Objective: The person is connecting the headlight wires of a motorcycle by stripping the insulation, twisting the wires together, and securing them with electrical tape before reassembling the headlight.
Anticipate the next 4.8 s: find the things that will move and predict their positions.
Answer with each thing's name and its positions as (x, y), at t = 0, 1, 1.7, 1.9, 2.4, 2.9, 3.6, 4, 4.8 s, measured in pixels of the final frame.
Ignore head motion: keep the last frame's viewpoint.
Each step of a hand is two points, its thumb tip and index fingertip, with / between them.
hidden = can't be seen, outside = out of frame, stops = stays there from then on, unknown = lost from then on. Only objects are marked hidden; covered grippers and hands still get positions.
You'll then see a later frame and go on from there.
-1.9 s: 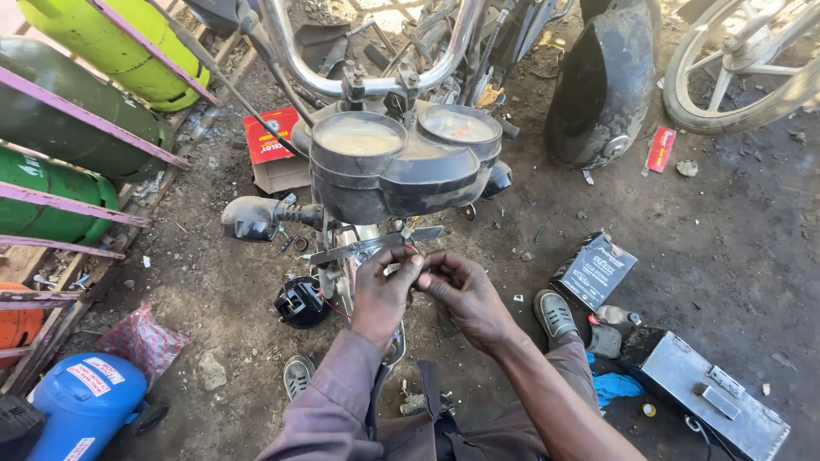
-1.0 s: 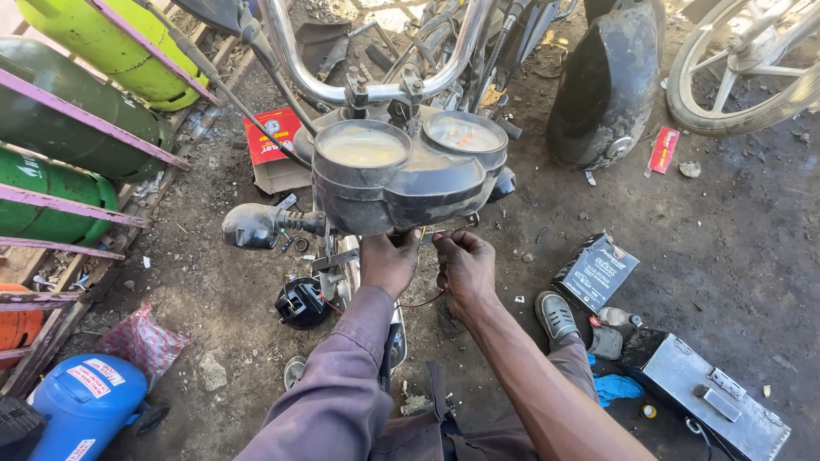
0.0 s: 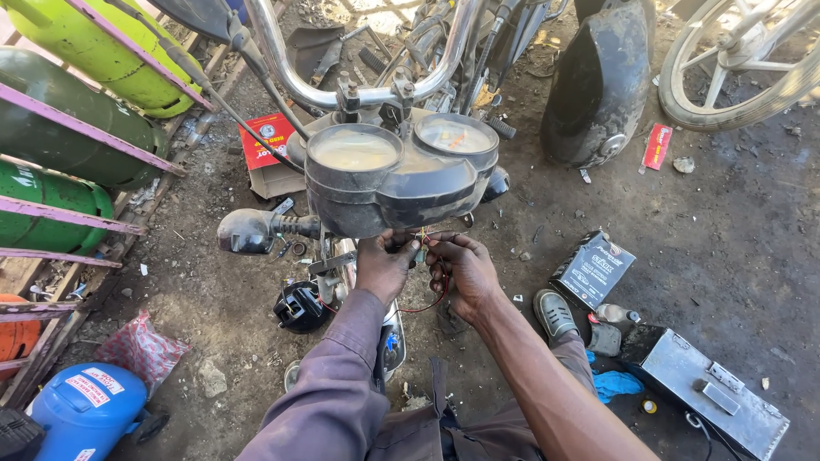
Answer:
right hand: (430, 246)/(430, 239) (430, 233)/(427, 229) (439, 232)/(436, 228) (434, 241)/(434, 228) (440, 232)/(432, 230) (439, 242)/(442, 220) (442, 230)/(436, 245) (437, 242)/(443, 231) (442, 227)/(432, 249)

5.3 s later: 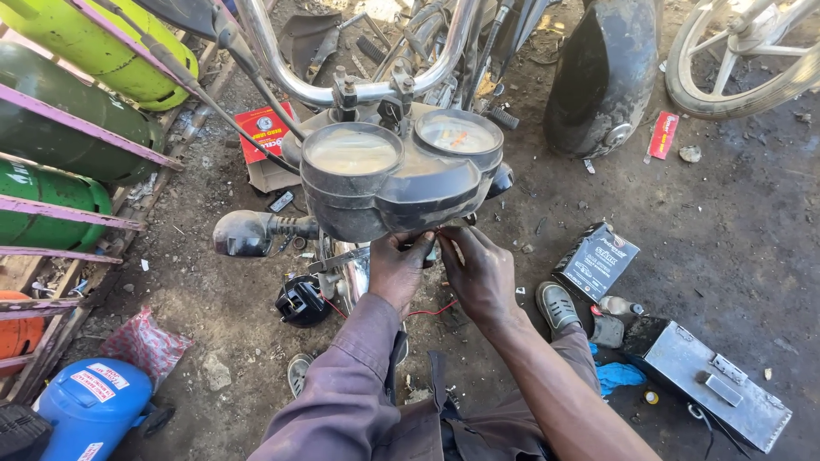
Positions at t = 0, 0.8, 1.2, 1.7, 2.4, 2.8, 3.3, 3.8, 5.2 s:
thin red wire: (433, 312) (444, 301) (431, 309) (435, 322) (440, 330) (438, 335) (435, 331) (434, 328) (422, 316)
left hand: (435, 234)/(435, 226) (431, 235)/(435, 230) (436, 236)/(441, 227) (434, 245)/(443, 233) (434, 246)/(443, 240) (446, 252)/(440, 242) (425, 239)/(434, 246) (436, 240)/(437, 240) (440, 242)/(434, 235)
right hand: (443, 238)/(440, 236) (444, 238)/(442, 246) (450, 253)/(452, 241) (452, 244)/(448, 248) (445, 263)/(443, 258) (459, 250)/(450, 252) (455, 253)/(454, 228) (445, 259)/(467, 222) (441, 259)/(440, 249)

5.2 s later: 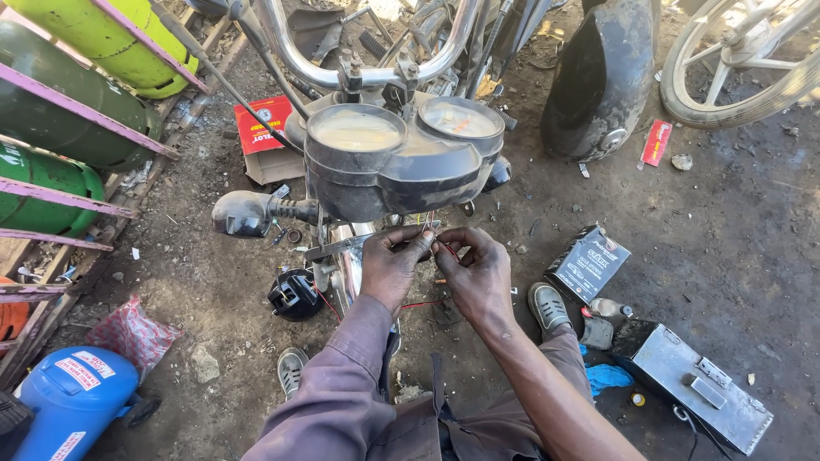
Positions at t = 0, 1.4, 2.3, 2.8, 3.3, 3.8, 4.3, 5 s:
thin red wire: (418, 303) (431, 240) (427, 254) (428, 259) (418, 258) (432, 250) (442, 244) hidden
left hand: (438, 231)/(432, 225) (414, 240)/(427, 237) (426, 253)/(425, 254) (423, 260)/(422, 259) (423, 259)/(419, 258) (440, 248)/(433, 241) (440, 243)/(440, 233) (418, 250)/(419, 244)
right hand: (439, 247)/(437, 237) (431, 244)/(433, 236) (435, 255)/(431, 253) (432, 256)/(434, 260) (444, 248)/(443, 252) (434, 255)/(433, 245) (455, 241)/(450, 236) (468, 284)/(465, 276)

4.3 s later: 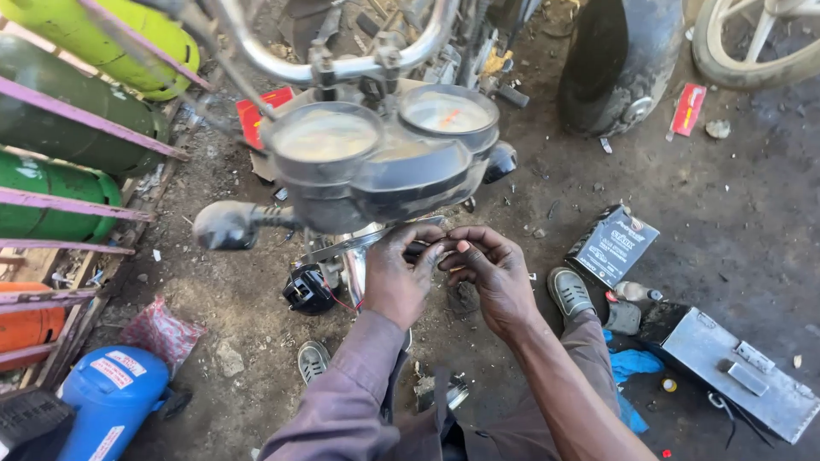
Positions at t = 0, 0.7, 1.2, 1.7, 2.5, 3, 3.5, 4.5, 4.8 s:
orange-handled pliers: (463, 266) (463, 266) (467, 258) (450, 263) (463, 307) (434, 284) (424, 269) stops
thin red wire: (443, 246) hidden hidden hidden (378, 269) (384, 249) (383, 236) (336, 299) (332, 300)
bundle of multicoloured harness wires: (429, 222) (429, 222) (429, 222) (429, 222) (429, 222) (429, 222) (398, 214) (394, 214) (386, 217)
left hand: (441, 245)/(441, 234) (422, 249)/(423, 243) unknown
right hand: (458, 241)/(452, 236) (483, 274)/(480, 266) (466, 253)/(472, 250) (455, 250)/(463, 239) (449, 334)/(452, 319) (436, 322)/(426, 304) (429, 318)/(449, 298) (418, 289)/(441, 302) (416, 292)/(444, 303)

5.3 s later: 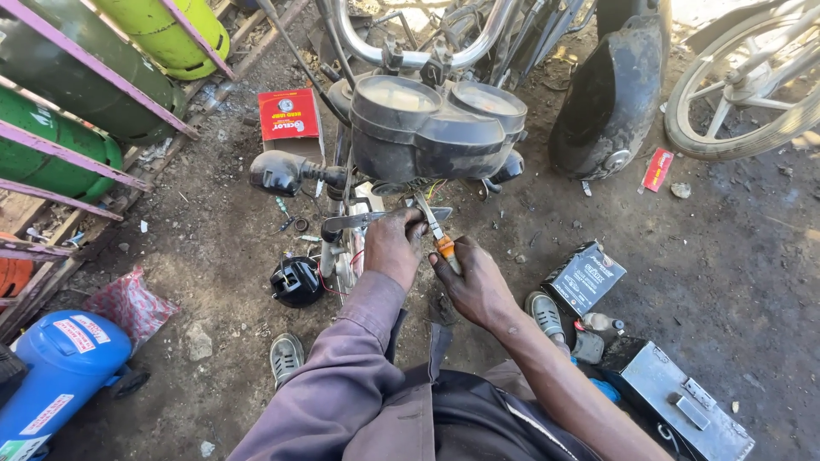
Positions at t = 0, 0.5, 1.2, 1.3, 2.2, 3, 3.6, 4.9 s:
orange-handled pliers: (441, 238) (442, 242) (445, 250) (444, 250) (448, 248) (446, 250) (447, 252) (477, 274)
bundle of multicoloured harness wires: (416, 192) (421, 193) (424, 199) (426, 196) (425, 199) (423, 200) (423, 198) (426, 210)
right hand: (435, 256)/(453, 270) (437, 264)/(452, 271) (441, 269)/(454, 281) (438, 268)/(452, 282) (442, 261)/(455, 284) (435, 253)/(448, 283) (439, 265)/(457, 290) (451, 276)/(475, 267)

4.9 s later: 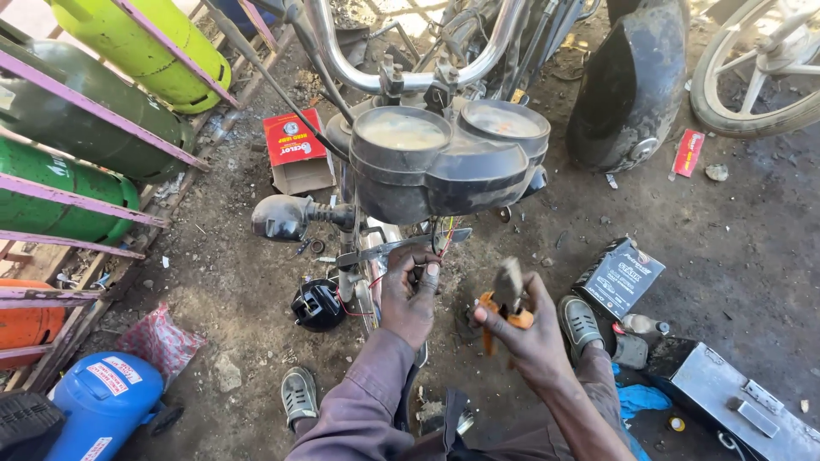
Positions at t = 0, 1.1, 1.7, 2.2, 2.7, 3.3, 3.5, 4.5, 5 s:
orange-handled pliers: (505, 305) (498, 246) (496, 244) (496, 245) (496, 242) (488, 243) (478, 247) (503, 262) (493, 238)
thin red wire: (377, 282) (377, 279) (377, 278) (381, 275) (381, 279) (382, 280) (382, 280) (453, 254) hidden
bundle of multicoloured harness wires: (442, 234) (453, 236) (459, 235) (458, 233) (461, 231) (458, 227) (449, 224) (450, 227) (434, 238)
left hand: (436, 268)/(442, 266) (454, 253)/(447, 244) (462, 238)/(460, 228) (455, 235)/(458, 228) (453, 241)/(462, 233) (448, 240)/(459, 230) (449, 236)/(460, 229) (453, 238)/(457, 240) (424, 229)/(417, 217)
right hand: (476, 310)/(502, 295) (469, 241)/(484, 227) (469, 237)/(475, 225) (475, 238)/(481, 227) (472, 238)/(480, 224) (468, 237)/(476, 221) (464, 237)/(464, 222) (488, 242)/(483, 233) (505, 223)/(497, 214)

